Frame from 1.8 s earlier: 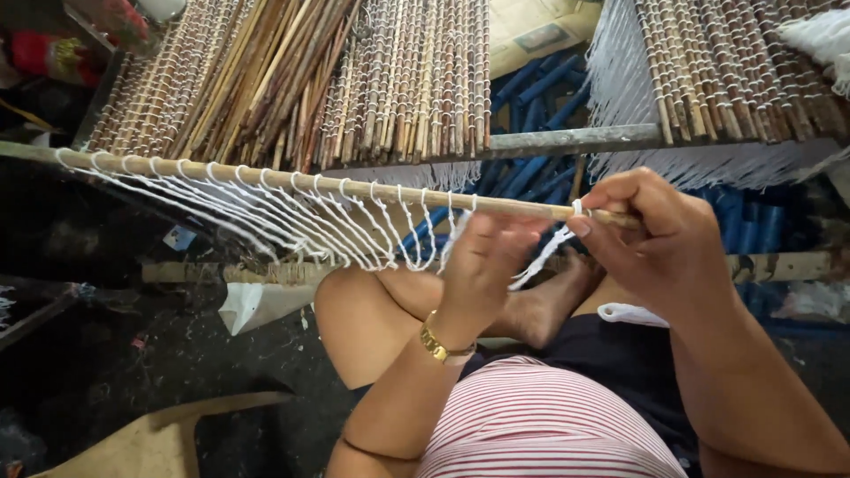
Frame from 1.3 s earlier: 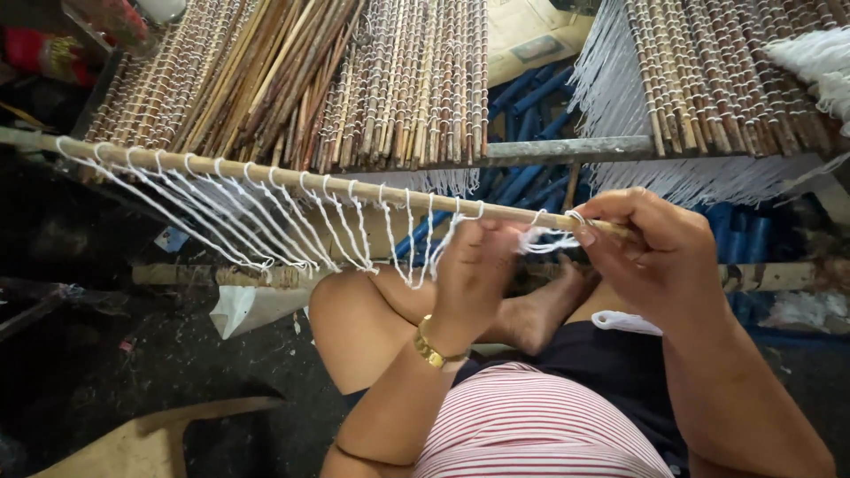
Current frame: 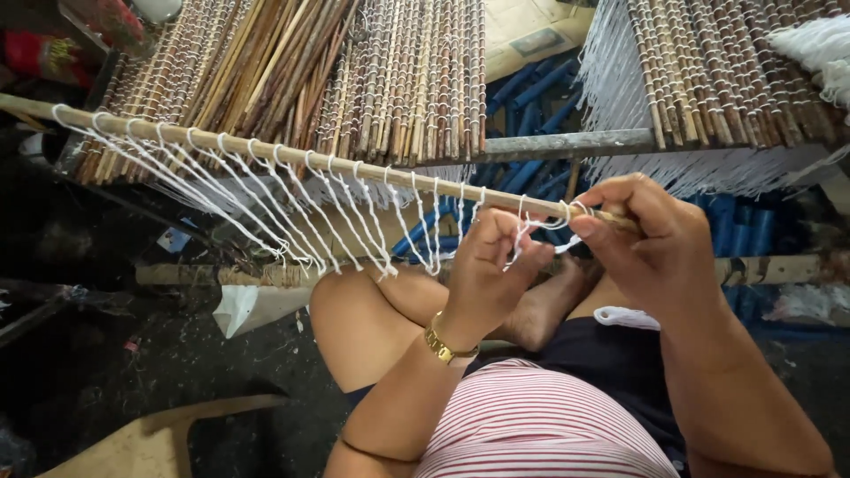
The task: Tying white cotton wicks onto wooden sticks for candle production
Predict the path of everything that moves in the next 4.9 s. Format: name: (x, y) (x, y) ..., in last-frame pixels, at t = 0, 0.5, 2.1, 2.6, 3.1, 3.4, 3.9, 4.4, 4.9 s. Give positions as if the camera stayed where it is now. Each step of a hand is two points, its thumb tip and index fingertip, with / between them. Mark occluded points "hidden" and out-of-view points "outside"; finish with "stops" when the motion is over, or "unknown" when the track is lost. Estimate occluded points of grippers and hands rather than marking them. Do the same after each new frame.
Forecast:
wooden stick strung with white wicks: (316, 161) (306, 138) (304, 123) (473, 52) (592, 2) outside (643, 12) (652, 28) hidden
left hand: (537, 241)/(523, 246) (558, 239)/(552, 224) (494, 212)/(503, 233) (510, 270)/(519, 284) (521, 275)/(524, 280) (522, 276)/(524, 280) (522, 276)/(524, 280) (519, 277)/(521, 280) (576, 326)/(571, 319)
right hand: (581, 218)/(588, 210) (570, 233)/(574, 204) (603, 219)/(581, 199) outside outside (675, 85)/(678, 81) (648, 114)/(644, 94) (664, 115)/(655, 95) (673, 206)/(671, 180)

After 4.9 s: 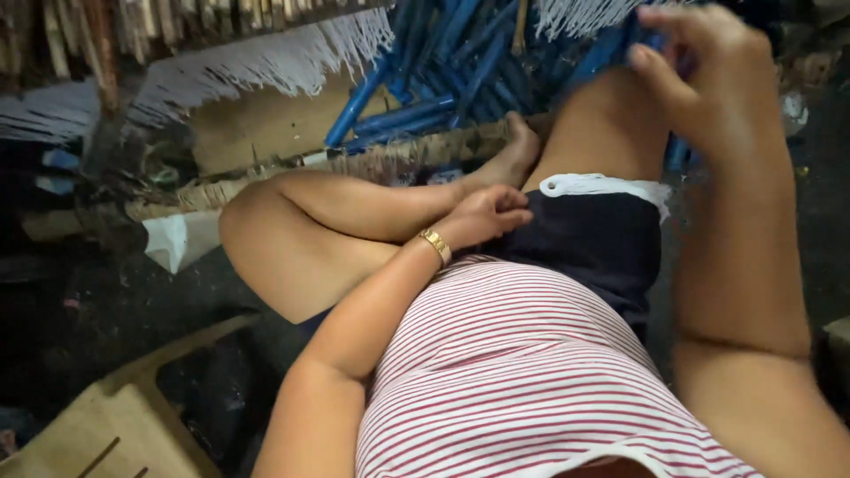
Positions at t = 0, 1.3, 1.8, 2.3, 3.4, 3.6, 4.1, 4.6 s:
thin brown wooden stick: hidden outside (377, 44) (731, 212) outside (394, 22) outside outside
bundle of white cotton wicks: (608, 186) hidden (433, 147) (429, 76) (288, 93) (187, 9) outside outside
left hand: (531, 215)/(526, 206) (479, 194)/(466, 196) (448, 150)/(452, 139) (454, 80)/(436, 29) outside outside (491, 136)/(495, 109) (459, 180)/(465, 176)
right hand: (642, 52)/(642, 10) outside outside (514, 152)/(480, 130) outside (607, 8)/outside outside outside

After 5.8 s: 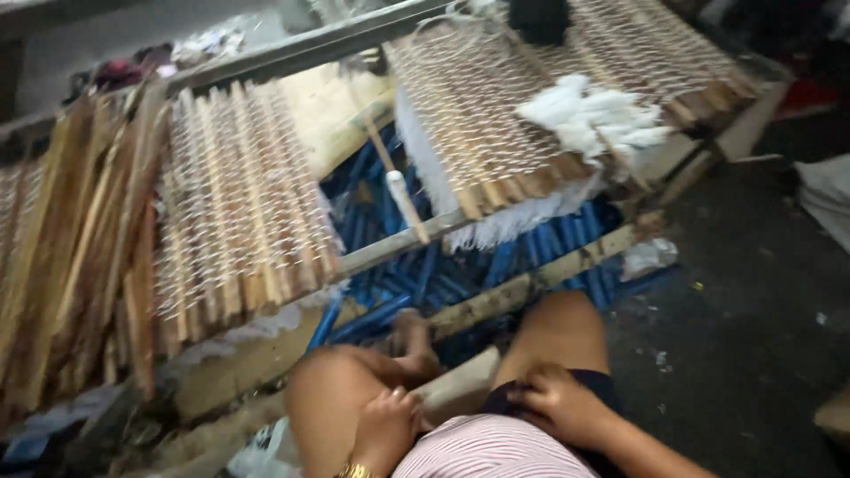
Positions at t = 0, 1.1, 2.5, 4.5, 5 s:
thin brown wooden stick: (381, 153) (381, 153) (381, 153) (381, 153) (372, 124)
bundle of white cotton wicks: (401, 197) (401, 197) (401, 197) (401, 197) (396, 180)
right hand: (515, 417)/(509, 396) (534, 379)/(537, 376) (502, 313)/(502, 307) (504, 337)/(490, 333) (396, 214)/(389, 201)

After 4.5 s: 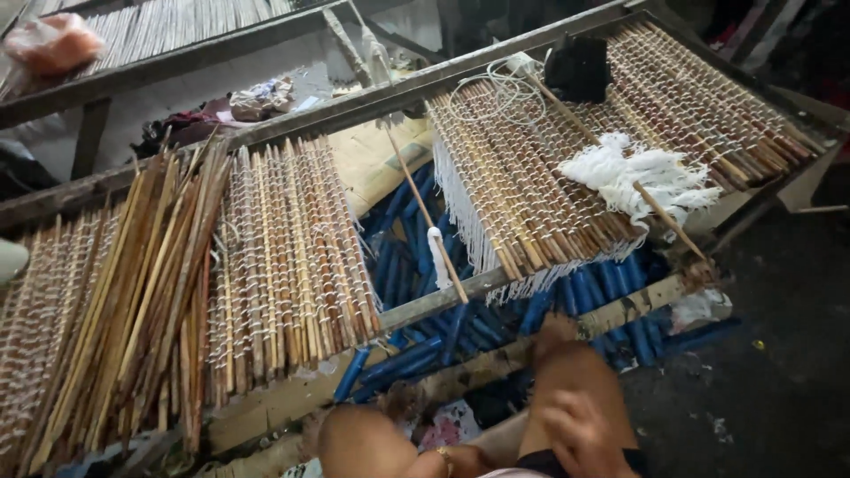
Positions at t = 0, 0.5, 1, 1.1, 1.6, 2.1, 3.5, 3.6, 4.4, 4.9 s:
thin brown wooden stick: (421, 206) (411, 187) (365, 102) (448, 206) (465, 378) (515, 375) (463, 424) (467, 424) (437, 448) (439, 436)
bundle of white cotton wicks: (438, 256) (434, 244) (435, 232) (440, 272) (544, 402) (498, 415) (457, 470) (469, 462) (469, 466) (465, 458)
right hand: (550, 423)/(534, 415) (434, 279)/(428, 265) (504, 277)/(486, 241) (535, 307)/(523, 264) (535, 390)/(531, 367) (523, 371)/(502, 367) (501, 431)/(504, 418) (504, 432)/(506, 421) (493, 453)/(479, 436) (473, 443)/(493, 433)

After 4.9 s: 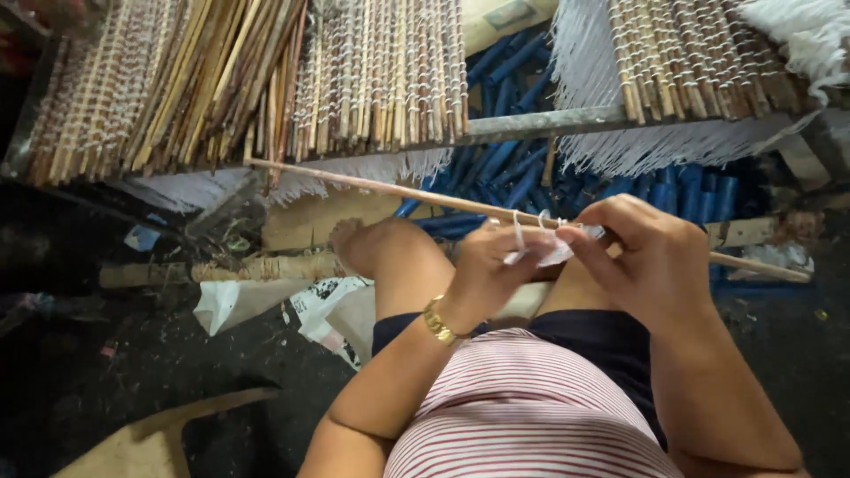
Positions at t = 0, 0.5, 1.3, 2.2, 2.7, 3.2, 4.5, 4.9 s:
thin brown wooden stick: (529, 219) (561, 210) (538, 194) (544, 183) (560, 174) (577, 165) (365, 150) (373, 151)
bundle of white cotton wicks: (547, 247) (537, 246) (546, 239) (549, 238) (584, 218) (604, 216) (554, 226) (554, 237)
left hand: (547, 246)/(554, 242) (474, 208)/(488, 204) (502, 234)/(473, 237) (374, 175)/(385, 184) (387, 187)/(409, 213) (555, 203)/(573, 181) (550, 233)/(548, 225) (532, 232)/(522, 205)
right hand: (565, 230)/(582, 233) (599, 222)/(575, 200) (601, 213)/(577, 190) (610, 196)/(606, 191) unknown

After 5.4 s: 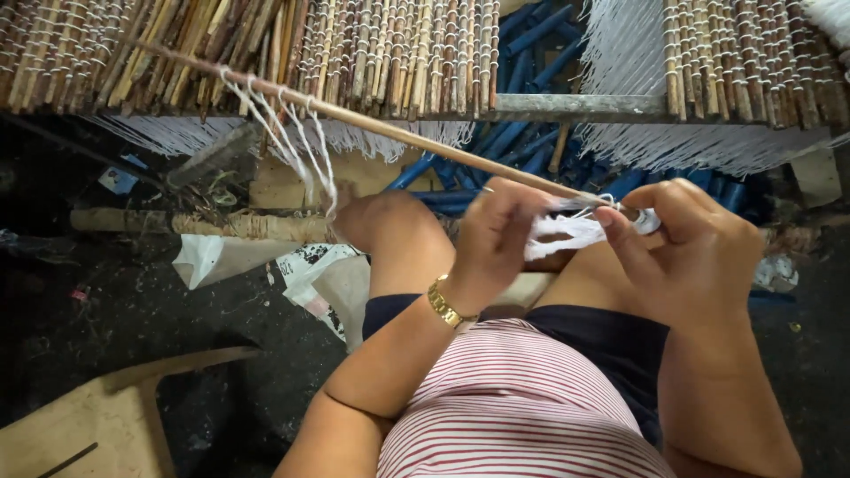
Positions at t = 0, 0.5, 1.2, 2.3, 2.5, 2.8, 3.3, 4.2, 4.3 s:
thin brown wooden stick: (392, 131) (375, 135) (376, 146) (377, 116) (377, 119) (380, 141) (389, 129) (358, 126) (363, 126)
bundle of white cotton wicks: (578, 231) (578, 245) (566, 235) (585, 227) (575, 234) (555, 237) (568, 233) (580, 222) (586, 222)
left hand: (532, 207)/(544, 205) (533, 210)/(555, 208) (523, 198)/(539, 189) (580, 236)/(572, 217) (541, 208)/(548, 204) (501, 193)/(525, 166) (474, 183)/(483, 180) (573, 227)/(545, 221) (583, 234)/(570, 221)
right hand: (603, 209)/(627, 216) (600, 210)/(634, 224) (592, 212)/(621, 223) (603, 209)/(621, 206) (593, 207)/(626, 214) (586, 208)/(620, 219) (608, 208)/(625, 210) (620, 205)/(612, 198) (630, 200)/(618, 194)

